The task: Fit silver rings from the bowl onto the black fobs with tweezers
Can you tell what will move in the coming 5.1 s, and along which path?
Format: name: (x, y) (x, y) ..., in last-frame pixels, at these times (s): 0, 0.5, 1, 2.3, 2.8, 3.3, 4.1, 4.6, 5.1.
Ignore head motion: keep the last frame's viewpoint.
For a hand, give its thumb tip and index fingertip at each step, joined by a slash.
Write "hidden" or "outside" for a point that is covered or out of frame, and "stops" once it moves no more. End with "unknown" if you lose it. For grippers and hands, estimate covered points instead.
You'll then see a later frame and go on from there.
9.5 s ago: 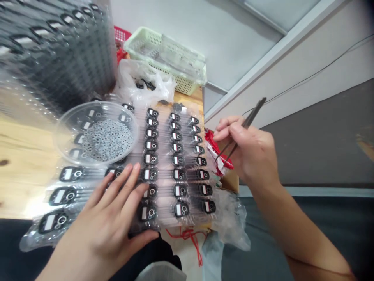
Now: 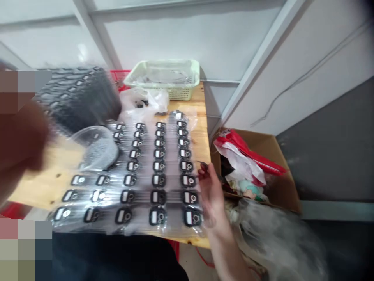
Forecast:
metal tweezers: (202, 166) (247, 170) (123, 146) (108, 134) (192, 150) (232, 178) (214, 164) (210, 163) (208, 164)
right hand: (208, 163)/(203, 167) (228, 161)/(238, 157) (104, 154)/(120, 146) (98, 141)/(100, 145) (166, 142)/(172, 155) (209, 166)/(206, 171) (193, 160)/(193, 166) (188, 160)/(191, 166) (188, 162)/(190, 167)

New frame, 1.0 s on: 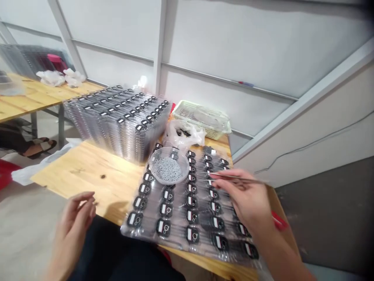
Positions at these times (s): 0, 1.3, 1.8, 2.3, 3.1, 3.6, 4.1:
metal tweezers: (237, 179) (195, 159) (302, 198) (302, 223) (279, 207) (272, 205) (273, 206)
small silver ring: hidden hidden hidden (248, 205) (243, 202) stops
left hand: (91, 204)/(92, 201) (119, 210)/(118, 203) unknown
right hand: (216, 179)/(219, 175) (180, 161)/(182, 165) (267, 185)/(272, 195) (277, 208)/(272, 211) (255, 199)/(255, 204) (250, 198)/(251, 203) (251, 199)/(251, 204)

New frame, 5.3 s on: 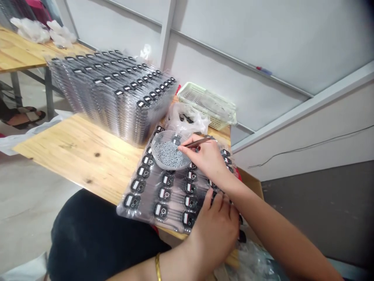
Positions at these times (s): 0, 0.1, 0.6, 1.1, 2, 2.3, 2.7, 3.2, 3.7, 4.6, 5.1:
metal tweezers: (195, 144) (194, 144) (194, 143) (306, 187) (280, 207) (278, 205) (278, 206) (291, 203) (198, 141) (191, 141) (312, 216)
right hand: (179, 147)/(181, 150) (178, 147)/(180, 150) (179, 146)/(180, 150) (270, 174)/(269, 182) (253, 198)/(257, 205) (253, 198)/(258, 205) (251, 200)/(255, 205) (260, 192)/(265, 196) (178, 145)/(187, 147) (171, 144)/(180, 146) (284, 201)/(295, 213)

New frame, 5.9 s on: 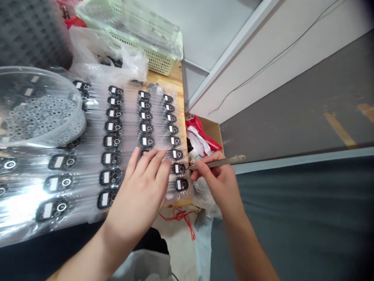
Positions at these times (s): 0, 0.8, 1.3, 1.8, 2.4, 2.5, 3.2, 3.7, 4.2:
metal tweezers: (216, 163) (215, 163) (215, 164) (168, 141) (22, 77) (21, 77) (26, 75) (249, 134) (228, 202)
left hand: (167, 175)/(171, 164) (165, 175)/(170, 162) (165, 175)/(170, 164) (166, 173)/(170, 159) (166, 173)/(169, 149) (167, 172)/(169, 147) (168, 174)/(170, 148) (162, 170)/(167, 159) (169, 173)/(169, 161)
right hand: (194, 159)/(201, 166) (193, 159)/(200, 164) (194, 160)/(202, 164) (130, 143)/(150, 144) outside/(8, 96) outside/(9, 97) outside/(10, 97) (172, 123)/(192, 140) (204, 193)/(206, 198)

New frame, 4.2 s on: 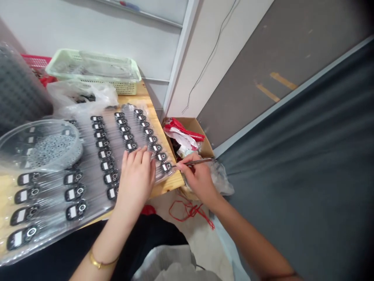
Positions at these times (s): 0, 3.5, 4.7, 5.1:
metal tweezers: (194, 162) (34, 100) hidden hidden
right hand: (178, 163)/(181, 166) outside/(19, 96) outside outside

